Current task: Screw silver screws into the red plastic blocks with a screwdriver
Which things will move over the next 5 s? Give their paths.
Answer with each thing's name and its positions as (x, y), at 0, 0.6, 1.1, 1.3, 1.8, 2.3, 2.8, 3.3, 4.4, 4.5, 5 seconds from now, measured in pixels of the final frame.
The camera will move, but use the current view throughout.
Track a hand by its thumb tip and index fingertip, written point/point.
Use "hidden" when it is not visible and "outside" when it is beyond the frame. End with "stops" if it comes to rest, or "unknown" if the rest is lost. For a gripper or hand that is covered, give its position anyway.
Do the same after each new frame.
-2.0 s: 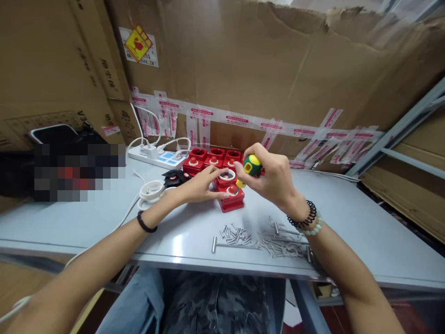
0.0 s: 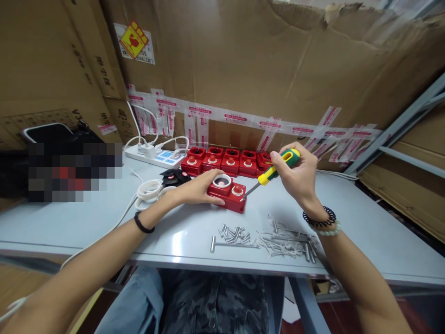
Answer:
green and yellow screwdriver: (271, 173) (266, 175) (258, 174) (247, 174) (247, 172) (251, 172) (251, 172) (250, 173) (248, 173) (251, 174) (252, 173)
right hand: (272, 153)/(279, 160) (265, 158)/(273, 162) (248, 158)/(264, 166) (247, 149)/(244, 161) (245, 159)/(236, 150) (243, 153)/(248, 155) (249, 151)/(245, 151) (247, 154)/(237, 151) (243, 158)/(235, 152) (241, 157)/(244, 163) (245, 150)/(252, 158)

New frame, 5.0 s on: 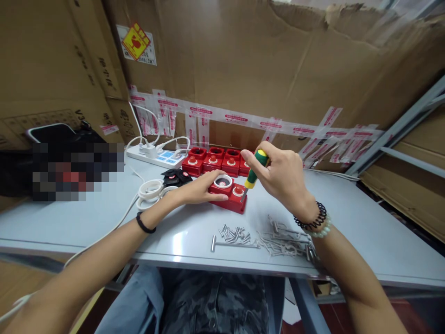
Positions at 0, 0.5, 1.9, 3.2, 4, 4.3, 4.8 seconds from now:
green and yellow screwdriver: (253, 173) (252, 173) (251, 172) (253, 167) (294, 212) (290, 222) (308, 178)
red plastic block with white ring: (228, 193) (229, 193) (229, 193) (227, 192) (222, 179) stops
silver T-shaped metal rod with cord: (286, 231) (286, 231) (286, 231) (286, 231) (286, 231) (285, 233) (293, 194)
left hand: (227, 197)/(229, 175) (227, 198)/(229, 176) (227, 198)/(228, 175) (220, 204)/(228, 175) (222, 187)/(218, 149) (222, 186)/(220, 153) (222, 186)/(220, 152)
right hand: (246, 151)/(253, 158) (247, 151)/(249, 155) (242, 157)/(249, 155) (244, 155)/(258, 155) (285, 217)/(283, 220) (291, 231)/(289, 233) (285, 180)/(289, 184)

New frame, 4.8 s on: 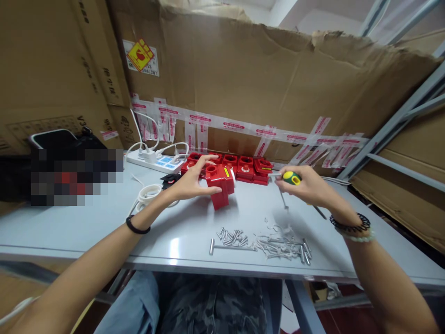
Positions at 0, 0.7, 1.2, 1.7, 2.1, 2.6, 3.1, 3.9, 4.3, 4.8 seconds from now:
green and yellow screwdriver: (298, 183) (300, 172) (294, 201) (250, 194) (249, 194) (268, 195) (266, 197) (263, 190) (268, 196) (267, 193)
silver T-shaped metal rod with cord: (282, 197) (278, 157) (276, 206) hidden hidden hidden hidden hidden hidden hidden
left hand: (220, 191)/(218, 159) (220, 190)/(219, 159) (221, 190)/(219, 157) (221, 190)/(219, 159) (221, 190)/(221, 161) (233, 189)/(231, 180) (241, 189)/(242, 185) (241, 185)/(240, 185) (244, 191)/(244, 186) (241, 188)/(241, 188)
right hand: (278, 184)/(281, 187) (281, 150)/(284, 157) (273, 193)/(280, 198) (242, 200)/(242, 196) (239, 198)/(239, 200) (243, 186)/(245, 186) (242, 188)/(242, 189) (243, 190)/(242, 187) (245, 188)/(245, 188) (243, 191)/(244, 190)

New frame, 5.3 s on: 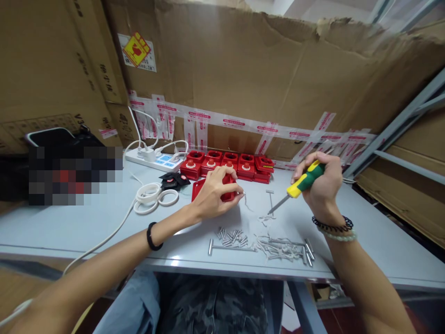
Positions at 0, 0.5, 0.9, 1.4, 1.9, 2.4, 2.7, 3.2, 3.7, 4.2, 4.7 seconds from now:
green and yellow screwdriver: (299, 186) (282, 180) (282, 180) (283, 180) (284, 181) (285, 182) (286, 182) (284, 182) (281, 176) (286, 179) (283, 180)
left hand: (241, 194)/(241, 194) (242, 195)/(242, 196) (242, 195)/(242, 196) (241, 192)/(241, 194) (241, 192)/(241, 194) (242, 193)/(242, 195) (241, 194)/(242, 194) (239, 193)/(240, 194) (237, 198)/(242, 180) (235, 211)/(235, 172) (236, 211)/(236, 170)
right hand: (322, 150)/(308, 163) (302, 153)/(301, 165) (303, 154)/(302, 167) (306, 155)/(305, 167) (310, 155)/(308, 167) (313, 155)/(309, 169) (313, 157)/(310, 168) (309, 158)/(307, 169) (287, 161)/(292, 168) (296, 166)/(301, 173) (293, 166)/(297, 173)

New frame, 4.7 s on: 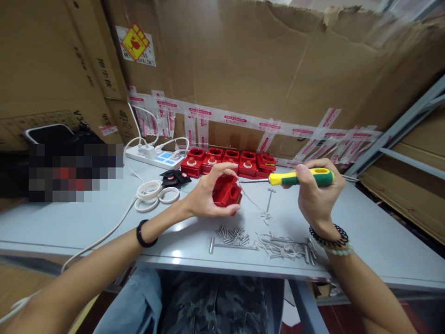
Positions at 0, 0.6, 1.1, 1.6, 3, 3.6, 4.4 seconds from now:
green and yellow screwdriver: (286, 178) (286, 179) (283, 180) (277, 173) (270, 178) (269, 175) (266, 176)
red plastic block with white ring: (225, 192) (225, 192) (223, 190) (220, 189) (212, 186) (209, 186) (206, 182)
left hand: (237, 210)/(237, 168) (237, 209)/(239, 168) (237, 205)/(238, 167) (233, 201)/(233, 165) (229, 194)/(232, 170) (227, 193)/(231, 178) (224, 187)/(227, 176)
right hand: (297, 164)/(301, 171) (295, 165)/(301, 172) (313, 174)/(308, 165) (295, 176)/(291, 163) (283, 185)/(290, 171) (278, 173)/(288, 168) (277, 178)/(280, 173)

